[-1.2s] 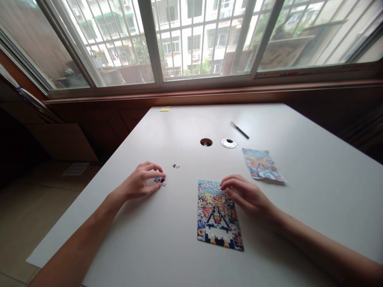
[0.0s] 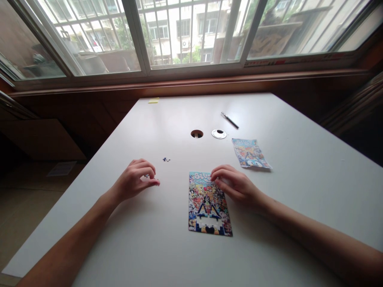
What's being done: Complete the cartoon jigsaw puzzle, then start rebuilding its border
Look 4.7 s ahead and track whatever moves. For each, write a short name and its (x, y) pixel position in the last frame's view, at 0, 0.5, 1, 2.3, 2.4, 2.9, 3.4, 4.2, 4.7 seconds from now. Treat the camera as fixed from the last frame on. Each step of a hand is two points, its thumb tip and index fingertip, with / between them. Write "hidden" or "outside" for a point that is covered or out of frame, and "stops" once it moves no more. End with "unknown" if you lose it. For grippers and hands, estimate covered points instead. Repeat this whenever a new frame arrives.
dark blue jigsaw piece: (166, 159) (166, 164) (191, 187) (196, 218) (196, 217) (197, 218) (197, 218) hidden hidden
left hand: (158, 182)/(150, 181) (164, 170)/(169, 170) (181, 185)/(187, 187) (186, 226)/(196, 227) (186, 226)/(195, 227) (186, 227)/(196, 227) (186, 227)/(196, 227) (146, 175)/(150, 173) (145, 175)/(147, 173)
right hand: (217, 181)/(214, 183) (217, 182)/(212, 183) (212, 197)/(211, 195) (210, 224)/(205, 226) (210, 225)/(204, 225) (211, 225)/(204, 222) (210, 223)/(205, 222) (214, 215)/(205, 220) (218, 201)/(211, 205)

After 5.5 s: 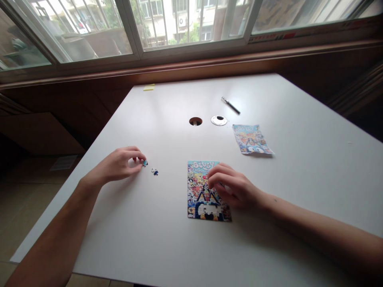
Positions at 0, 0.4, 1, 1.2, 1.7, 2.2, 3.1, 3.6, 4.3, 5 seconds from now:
light blue jigsaw piece: (145, 163) (146, 164) (202, 194) (203, 197) (206, 204) (209, 208) (208, 208) (209, 206) (208, 208) hidden
navy and white jigsaw piece: (154, 171) (154, 171) (154, 171) (154, 171) (154, 171) (154, 171) (154, 171) (154, 171) (156, 172) (221, 211)
left hand: (142, 165)/(146, 163) (145, 165)/(144, 164) (200, 195)/(199, 196) (200, 196)/(201, 198) (198, 206)/(204, 206) (199, 214)/(208, 216) (197, 220)/(206, 215) (198, 220)/(208, 214) (154, 172)/(159, 172) (215, 212)/(220, 213)
right hand: (219, 187)/(212, 190) (217, 187)/(212, 191) (207, 202)/(207, 196) (207, 201)/(206, 196) (215, 206)/(213, 203) (214, 213)/(214, 206) (217, 206)/(214, 207) (220, 208)/(218, 210) (223, 178)/(218, 181) (222, 175)/(217, 178)

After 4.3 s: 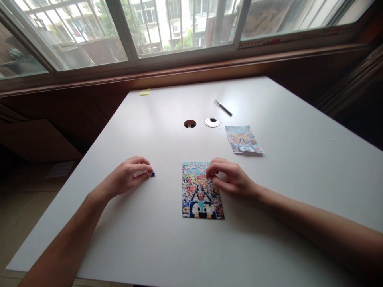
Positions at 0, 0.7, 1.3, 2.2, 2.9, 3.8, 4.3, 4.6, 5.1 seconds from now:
cartoon jigsaw puzzle: (202, 190) (202, 190) (202, 190) (202, 190) (202, 190) (203, 190) (271, 166) (271, 154) (271, 154)
paper reference picture: (243, 140) (243, 140) (243, 140) (243, 140) (242, 133) (217, 178) (279, 156) (291, 155) (291, 155)
navy and white jigsaw piece: (152, 174) (214, 209) (215, 209) hidden hidden hidden hidden hidden hidden
left hand: (150, 174)/(154, 174) (207, 210)/(212, 210) (212, 211)/(214, 213) (200, 202)/(206, 194) (198, 209)/(197, 168) (208, 204)/(211, 171) (281, 178)/(273, 152) (242, 189)/(239, 161) (198, 213)/(195, 174)
right hand: (215, 178)/(210, 181) (215, 175)/(210, 177) (205, 183)/(203, 183) (209, 175)/(207, 175) (234, 162)/(232, 140) (235, 198)/(225, 190) (289, 165)/(284, 161) (268, 182)/(260, 169) (226, 213)/(218, 180)

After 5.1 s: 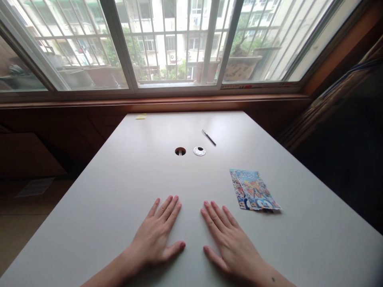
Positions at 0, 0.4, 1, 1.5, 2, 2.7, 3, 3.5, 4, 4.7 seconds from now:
cartoon jigsaw puzzle: (241, 191) (241, 191) (240, 190) (222, 195) (190, 208) (186, 210) (187, 218) (183, 210) stops
paper reference picture: (256, 189) (256, 189) (253, 185) (229, 186) (208, 175) (220, 194) stops
left hand: (184, 244)/(183, 204) (183, 243)/(184, 205) (174, 267)/(160, 273) (180, 250)/(172, 257) (189, 211)/(182, 182) (180, 207)/(183, 186) (181, 199)/(184, 194) (181, 181)/(185, 181) (185, 188)/(185, 191) (183, 186)/(184, 187)
right hand: (208, 242)/(202, 209) (209, 241)/(202, 210) (245, 193)/(250, 179) (225, 198)/(226, 188) (218, 172)/(217, 175) (194, 193)/(188, 178) (189, 194)/(184, 184) (190, 189)/(189, 184) (187, 187)/(190, 188) (190, 188)/(189, 188)

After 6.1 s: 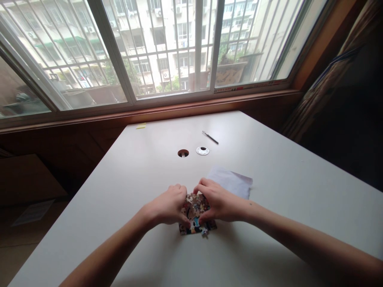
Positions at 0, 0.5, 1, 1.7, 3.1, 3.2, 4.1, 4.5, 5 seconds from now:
cartoon jigsaw puzzle: (196, 213) (197, 210) (194, 207) (195, 210) (196, 207) (196, 207) (199, 201) stops
left hand: (188, 227)/(186, 205) (184, 214)/(185, 208) (188, 196)/(191, 193) (193, 232)/(200, 194) (190, 211)/(196, 195) (180, 226)/(188, 195) (190, 199)/(197, 191) (195, 206)/(193, 200) (194, 201)/(196, 200)
right hand: (201, 223)/(195, 198) (203, 211)/(202, 206) (200, 193)/(197, 194) (210, 205)/(193, 185) (217, 216)/(201, 190) (225, 227)/(204, 192) (203, 207)/(194, 191) (200, 202)/(195, 195) (201, 197)/(196, 194)

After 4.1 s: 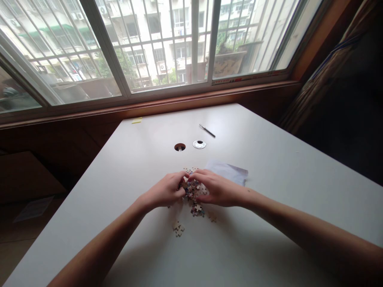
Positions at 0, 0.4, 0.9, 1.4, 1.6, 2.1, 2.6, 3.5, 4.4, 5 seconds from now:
cartoon jigsaw puzzle: (193, 192) (192, 191) (191, 193) (192, 195) (193, 197) (188, 197) (197, 197) (190, 199) stops
left hand: (185, 190)/(192, 183) (190, 197)/(188, 192) (189, 192)/(191, 191) (188, 186)/(188, 182) (186, 196)/(192, 188) (186, 208)/(191, 174) (191, 212)/(200, 186) (185, 186)/(187, 184) (174, 186)/(181, 181) (185, 226)/(189, 178)
right hand: (197, 198)/(189, 183) (195, 193)/(190, 187) (196, 188)/(191, 186) (198, 188)/(192, 179) (203, 183)/(192, 177) (196, 207)/(182, 169) (211, 209)/(197, 193) (196, 187)/(193, 186) (203, 190)/(191, 181) (205, 215)/(193, 187)

